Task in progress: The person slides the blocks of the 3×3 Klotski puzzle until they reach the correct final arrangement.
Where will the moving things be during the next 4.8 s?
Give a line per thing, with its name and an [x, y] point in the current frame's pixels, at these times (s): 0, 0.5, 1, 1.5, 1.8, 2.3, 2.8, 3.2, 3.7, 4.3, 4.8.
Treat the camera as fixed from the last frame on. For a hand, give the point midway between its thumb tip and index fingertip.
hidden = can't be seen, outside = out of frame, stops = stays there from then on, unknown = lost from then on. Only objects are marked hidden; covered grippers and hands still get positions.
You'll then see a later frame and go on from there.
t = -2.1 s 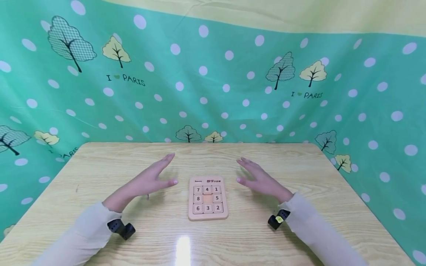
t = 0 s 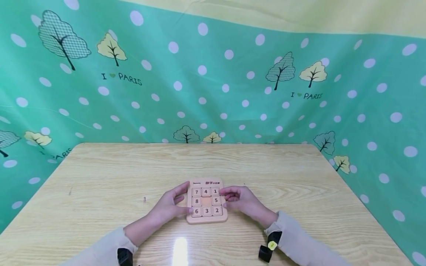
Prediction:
number 5 tile: [216, 200] [216, 200] [216, 200] [216, 200] [215, 200] [211, 200] [208, 201] stops
right hand: [219, 201] [219, 201] [219, 201] [218, 200] [217, 200] [213, 200] [209, 201] [208, 201] [208, 200] [214, 192] [214, 194]

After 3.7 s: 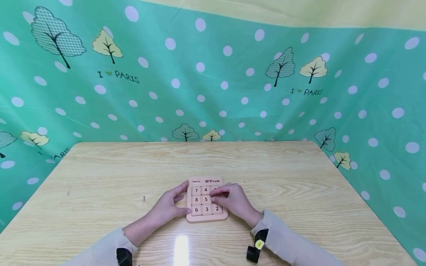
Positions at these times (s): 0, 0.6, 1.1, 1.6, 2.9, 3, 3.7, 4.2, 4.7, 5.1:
number 1 tile: [214, 188] [215, 190] [215, 192] [216, 199] stops
right hand: [207, 199] [214, 190] [213, 192] [215, 199] [207, 190] [206, 190] [200, 190] stops

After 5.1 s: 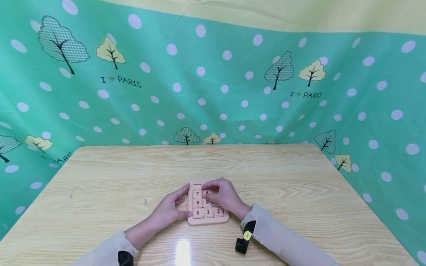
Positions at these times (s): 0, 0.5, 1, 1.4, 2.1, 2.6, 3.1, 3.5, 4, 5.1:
number 4 tile: [207, 193] [211, 193] [214, 193] stops
number 7 tile: [198, 194] [198, 194] [198, 194] [198, 194] [198, 194] [198, 194] [198, 193] [198, 193] [198, 193] [207, 193]
right hand: [199, 193] [204, 193] [207, 193] [209, 193] [200, 193] [193, 192] [190, 193] [189, 193] [189, 193] [199, 193]

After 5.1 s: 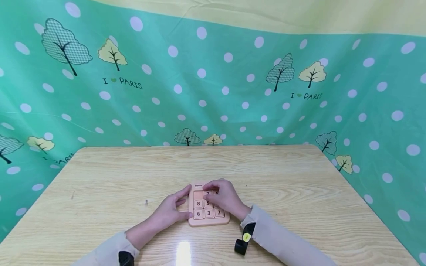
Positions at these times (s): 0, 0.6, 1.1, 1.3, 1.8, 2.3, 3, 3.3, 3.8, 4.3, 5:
number 8 tile: [198, 204] [198, 204] [198, 204] [198, 204] [199, 204] [198, 203] [198, 201] [198, 199] [198, 196] stops
right hand: [200, 194] [198, 196] [195, 203] [196, 204] [196, 204] [196, 203] [196, 200] [196, 199] [196, 196] stops

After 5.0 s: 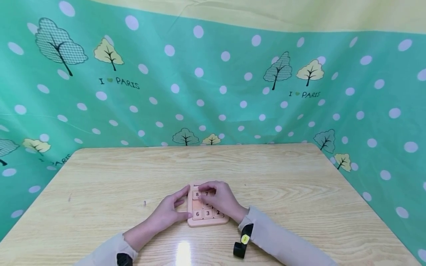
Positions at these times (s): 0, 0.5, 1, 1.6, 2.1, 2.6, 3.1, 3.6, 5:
number 6 tile: [198, 214] [198, 214] [198, 214] [197, 214] [198, 211] [197, 207] stops
right hand: [195, 194] [195, 204] [195, 213] [195, 215] [196, 213] [195, 207] [196, 205] [195, 204] [209, 215]

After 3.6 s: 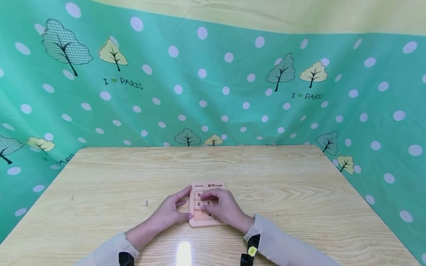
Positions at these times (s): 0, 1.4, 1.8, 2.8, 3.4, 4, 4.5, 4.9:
number 3 tile: [209, 215] [209, 215] [210, 214] [207, 214] [199, 215] stops
right hand: [197, 205] [211, 216] [211, 216] [208, 215] [201, 215] [205, 215] [219, 213] [223, 213]

